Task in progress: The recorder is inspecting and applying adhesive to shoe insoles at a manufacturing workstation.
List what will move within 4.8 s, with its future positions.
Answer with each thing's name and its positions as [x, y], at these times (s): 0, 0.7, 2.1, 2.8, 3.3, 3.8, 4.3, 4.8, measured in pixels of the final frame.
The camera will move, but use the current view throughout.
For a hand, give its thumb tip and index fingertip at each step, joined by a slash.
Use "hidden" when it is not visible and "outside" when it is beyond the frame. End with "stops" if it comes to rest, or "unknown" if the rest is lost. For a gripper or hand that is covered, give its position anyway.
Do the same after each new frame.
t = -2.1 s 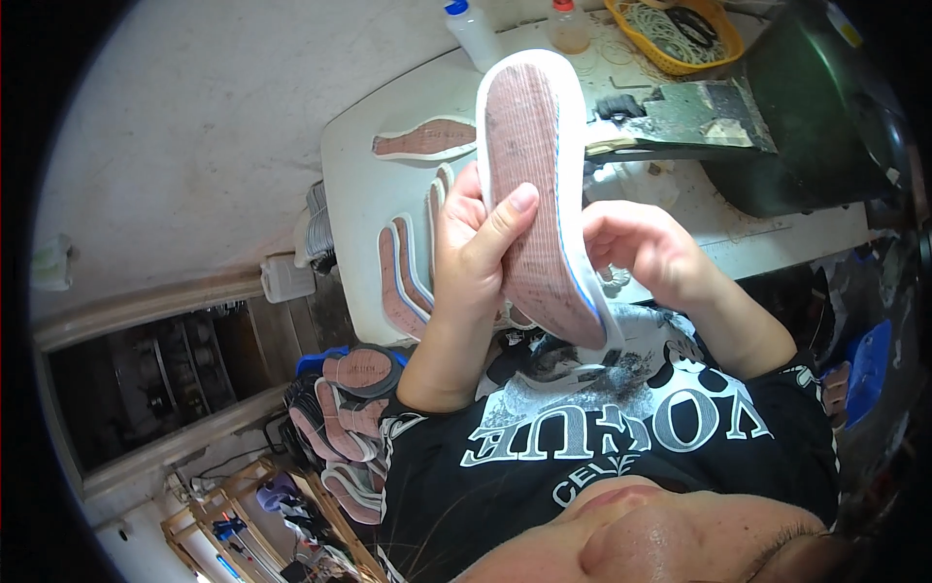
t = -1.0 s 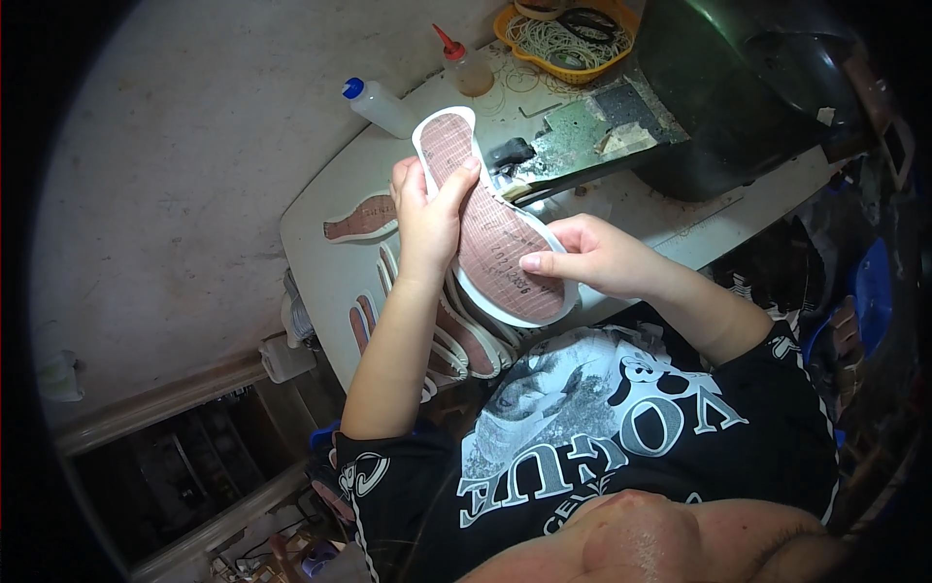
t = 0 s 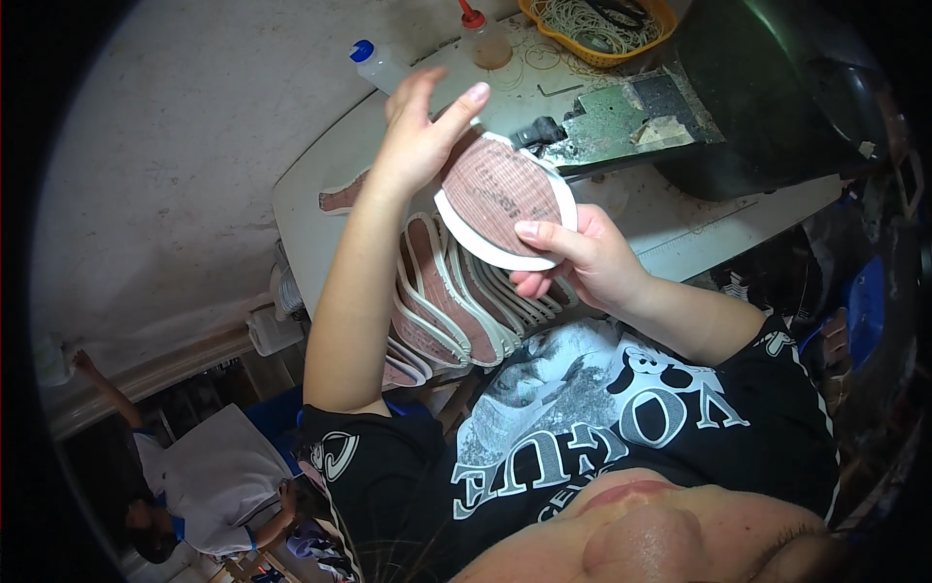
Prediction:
pink insole with white edging: [488, 178] [468, 179] [528, 207] [522, 178] [486, 143] [470, 165] [443, 214] [493, 248]
left hand: [475, 98]/[438, 86] [493, 164]/[471, 156] [511, 181]/[480, 205] [481, 125]/[454, 157] [484, 131]/[474, 55] [490, 174]/[470, 141] [497, 174]/[474, 178] [504, 171]/[489, 195]
right hand: [527, 228]/[509, 246] [530, 189]/[500, 205] [524, 202]/[512, 207] [550, 263]/[537, 274] [517, 196]/[499, 211] [523, 186]/[498, 214] [534, 159]/[511, 184] [540, 153]/[525, 175]

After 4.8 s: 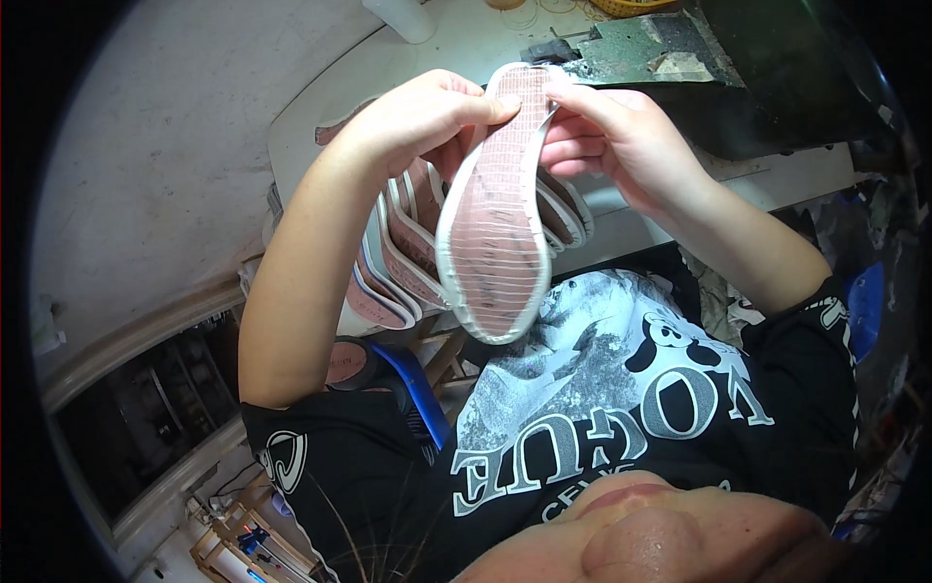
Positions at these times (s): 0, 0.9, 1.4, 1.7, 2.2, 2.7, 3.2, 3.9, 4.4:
pink insole with white edging: [499, 197] [572, 172] [509, 124] [497, 249] [535, 242] [529, 250] [534, 236] [554, 255] [428, 215]
left hand: [515, 112]/[496, 139] [522, 93]/[491, 149] [466, 49]/[450, 96] [468, 159]/[501, 148] [519, 147]/[563, 173] [497, 173]/[524, 172] [507, 202]/[537, 154] [602, 278]/[586, 213] [324, 193]/[376, 152]
right hand: [559, 91]/[539, 116] [599, 165]/[572, 174] [549, 165]/[540, 184] [528, 321]/[536, 304] [530, 263]/[540, 282] [535, 245]/[542, 262] [561, 233]/[572, 217] [594, 246]/[592, 227] [538, 282]/[516, 213]

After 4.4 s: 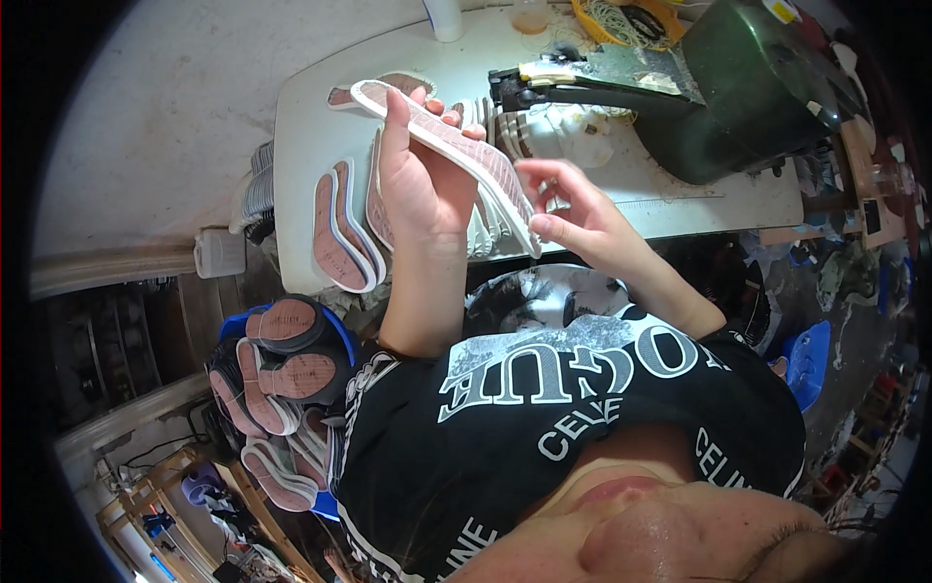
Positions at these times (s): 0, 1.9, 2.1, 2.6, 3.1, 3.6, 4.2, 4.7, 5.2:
pink insole with white edging: [454, 150] [460, 125] [474, 148] [444, 166] [416, 175] [552, 177] [537, 212] [515, 213] [503, 205]
left hand: [379, 99]/[422, 93] [358, 154]/[365, 125] [343, 152]/[405, 113] [334, 148]/[437, 102] [355, 133]/[407, 98] [554, 193]/[570, 152] [553, 201]/[549, 150] [518, 180]/[512, 142] [514, 162]/[500, 133]
right hand: [537, 224]/[520, 175] [621, 140]/[542, 161] [586, 194]/[524, 159] [532, 257]/[497, 176] [534, 291]/[502, 266] [579, 157]/[590, 146] [571, 171]/[560, 172] [556, 175]/[551, 177] [542, 167]/[550, 172]

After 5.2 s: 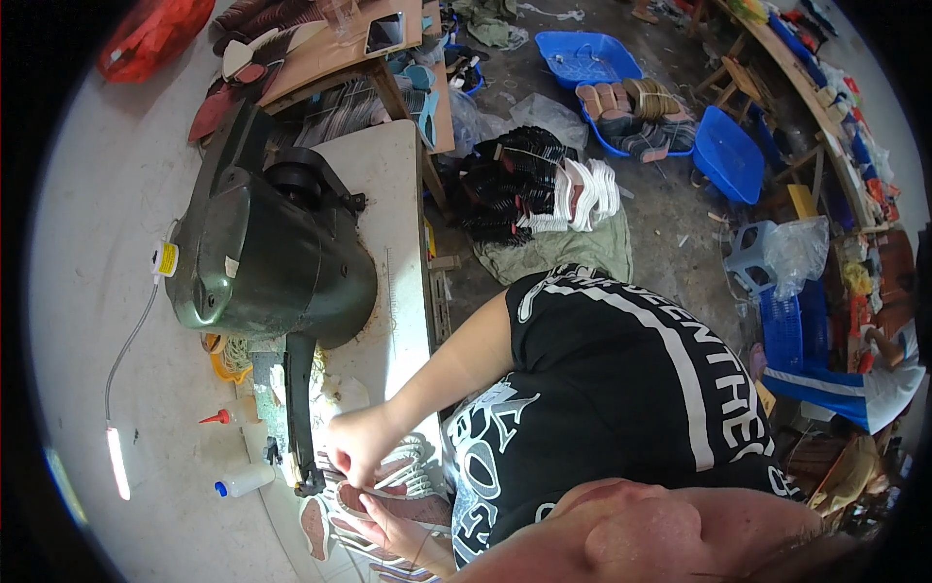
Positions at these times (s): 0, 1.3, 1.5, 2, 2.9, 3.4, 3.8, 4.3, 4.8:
pink insole with white edging: [390, 507] [392, 527] [392, 540] [389, 540] [389, 533] [394, 532] [404, 518] [402, 531] [391, 524]
left hand: [359, 497]/[340, 490] [368, 516]/[360, 498] [375, 530]/[360, 514] [378, 529]/[343, 524] [357, 527]/[364, 502] [358, 524]/[382, 489] [362, 508]/[390, 485] [381, 514]/[380, 473] [367, 507]/[366, 489]
right hand: [359, 486]/[363, 476] [360, 491]/[347, 486] [363, 499]/[347, 499] [351, 505]/[340, 504] [379, 511]/[376, 512] [374, 525]/[384, 514] [363, 509]/[340, 500] [371, 508]/[366, 500] [358, 499]/[338, 488]

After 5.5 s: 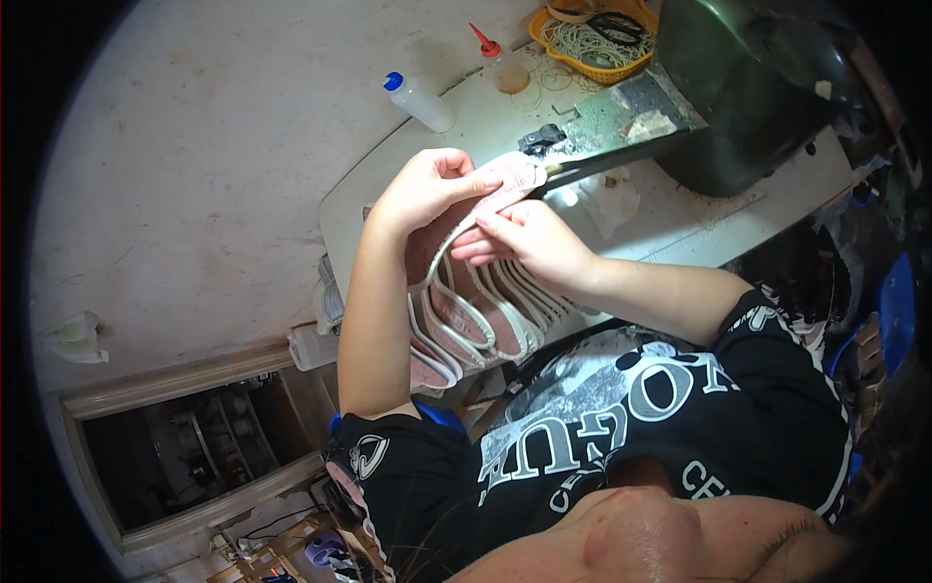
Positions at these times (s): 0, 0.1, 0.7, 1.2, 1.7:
pink insole with white edging: [463, 213] [470, 205] [478, 292] [531, 305] [522, 310]
left hand: [497, 182]/[475, 190] [504, 178]/[478, 188] [483, 256]/[481, 264] [527, 292]/[510, 264] [526, 281]/[516, 260]
right hand: [481, 214]/[460, 234] [488, 208]/[465, 231] [492, 307]/[483, 333] [541, 272]/[543, 249] [555, 263]/[548, 246]

